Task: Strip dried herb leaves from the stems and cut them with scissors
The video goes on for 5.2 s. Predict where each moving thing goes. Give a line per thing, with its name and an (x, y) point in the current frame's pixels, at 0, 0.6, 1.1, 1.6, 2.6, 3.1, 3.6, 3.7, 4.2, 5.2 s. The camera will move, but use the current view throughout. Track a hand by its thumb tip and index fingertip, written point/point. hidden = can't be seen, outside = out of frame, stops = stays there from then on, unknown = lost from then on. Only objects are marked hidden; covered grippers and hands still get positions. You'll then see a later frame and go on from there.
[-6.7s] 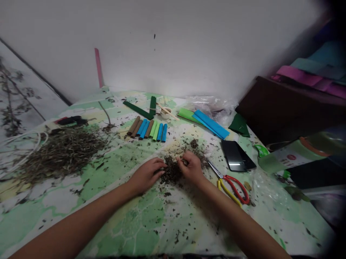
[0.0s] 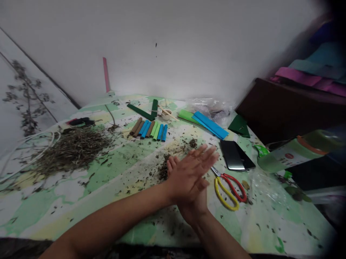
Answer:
scissors with red and yellow handles: (224, 183) (224, 183) (224, 183) (224, 183) (224, 183) (224, 183) (224, 183) (221, 181) (224, 179) (169, 177)
small clump of dried herb leaves: hidden hidden hidden hidden (165, 169) (159, 165) (154, 166) (155, 167) (161, 162) (149, 171)
left hand: (213, 192)/(221, 161) (215, 206)/(228, 169) (211, 193)/(222, 164) (200, 182)/(203, 152) (163, 160)/(168, 160) (155, 156)/(162, 157) (151, 159)/(157, 159) (153, 167)/(158, 161) (163, 164)/(165, 157) (149, 171)/(148, 168)
right hand: (204, 171)/(195, 151) (199, 160)/(184, 154) unknown

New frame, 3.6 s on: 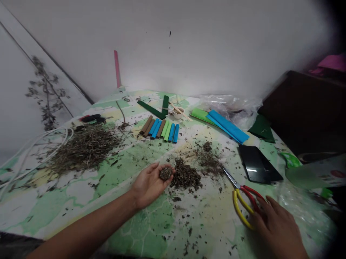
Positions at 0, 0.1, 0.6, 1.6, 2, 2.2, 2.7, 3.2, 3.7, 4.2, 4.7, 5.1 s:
scissors with red and yellow handles: (243, 196) (242, 196) (249, 196) (183, 186) (181, 190) (181, 191) (182, 188) (181, 192) (183, 187) (180, 194) (181, 192) (183, 189)
small clump of dried herb leaves: (165, 173) (166, 174) (173, 168) (159, 178) (159, 178) (157, 179) (158, 179) (157, 180) (158, 179) (157, 177) (156, 178) (158, 180)
left hand: (161, 165)/(168, 165) (164, 175)/(170, 168) (175, 172)/(177, 163) (160, 179)/(158, 174) (159, 178)/(158, 176) (160, 178)/(158, 176) (159, 180)/(157, 175) (158, 181)/(156, 178) (158, 179)/(157, 175) (158, 178)/(157, 176) (159, 178)/(157, 176) (160, 182)/(157, 176)
right hand: (255, 212)/(251, 195) (253, 213)/(248, 193) (249, 206)/(252, 193) (183, 204)/(180, 179) (181, 207)/(178, 184) (182, 207)/(178, 185) (182, 204)/(179, 179) (182, 209)/(177, 185) (182, 205)/(180, 176) (179, 212)/(177, 182) (179, 210)/(178, 183) (179, 206)/(179, 178)

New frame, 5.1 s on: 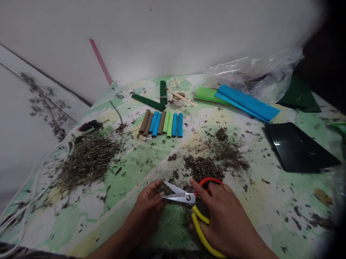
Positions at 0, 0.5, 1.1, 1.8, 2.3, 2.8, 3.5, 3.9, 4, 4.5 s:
scissors with red and yellow handles: (196, 201) (196, 208) (200, 204) (198, 203) (198, 208) (198, 205) (197, 203) (197, 207) (197, 207) (198, 202)
right hand: (195, 216)/(190, 182) (195, 223)/(190, 192) (198, 218)/(195, 187) (196, 219)/(193, 184) (196, 226)/(192, 191) (198, 219)/(196, 191) (196, 218)/(192, 184) (195, 225)/(193, 192) (195, 224)/(194, 193) (197, 217)/(194, 182)

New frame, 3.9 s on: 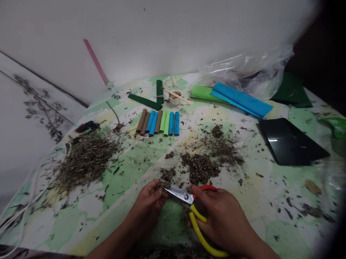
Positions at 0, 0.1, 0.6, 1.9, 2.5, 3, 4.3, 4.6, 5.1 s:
scissors with red and yellow handles: (194, 202) (194, 202) (195, 197) (197, 195) (194, 198) (196, 197) (209, 189) (249, 192) (233, 208)
small clump of dried herb leaves: (164, 189) (164, 189) (164, 186) (164, 182) (166, 181) (166, 179) (168, 179) (168, 177) hidden
left hand: (167, 189)/(164, 183) (167, 188)/(164, 183) (166, 185)/(164, 181) (167, 187)/(164, 176) (168, 186)/(164, 178) (165, 185)/(162, 179) (161, 178)/(160, 173) (168, 168)/(165, 154) (179, 176)/(181, 170)
right hand: (192, 219)/(190, 188) (192, 218)/(191, 189) (194, 211)/(191, 178) (195, 208)/(193, 176) (194, 212)/(191, 182) (195, 209)/(193, 181) (207, 199)/(209, 174) (247, 204)/(248, 178) (238, 222)/(230, 190)

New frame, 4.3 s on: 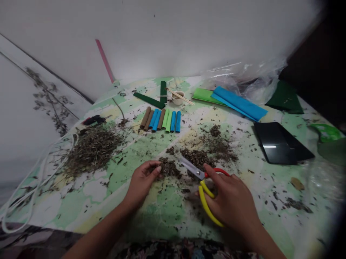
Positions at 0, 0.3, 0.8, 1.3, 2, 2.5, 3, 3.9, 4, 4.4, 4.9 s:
scissors with red and yellow handles: (205, 179) (240, 184) (225, 197) (226, 198) (248, 153) (236, 154) (237, 155) (240, 160) stops
small clump of dried herb leaves: (168, 168) (168, 167) hidden hidden (168, 165) (168, 167) (170, 167) (160, 164) stops
heap of coarse dried herb leaves: (197, 159) (197, 159) (197, 159) (197, 159) (197, 159) (197, 159) (197, 159) (191, 158) (194, 161) (206, 163) (205, 163)
left hand: (162, 168)/(161, 164) (168, 160)/(166, 148) (178, 168)/(180, 163) (184, 175)/(189, 174) (168, 157)/(171, 151) (164, 171)/(166, 161) (175, 172)/(178, 156) (185, 183)/(187, 183) (184, 178)/(188, 179) (193, 162)/(198, 160) (194, 150)/(201, 149)
right hand: (202, 188)/(205, 166) (237, 193)/(239, 172) (229, 208)/(223, 182) (231, 209)/(224, 181) (250, 158)/(252, 151) (237, 163)/(241, 154) (239, 162)/(242, 153) (201, 166)/(195, 163) (202, 162)/(196, 158) (219, 148)/(208, 152) (208, 152)/(208, 150)

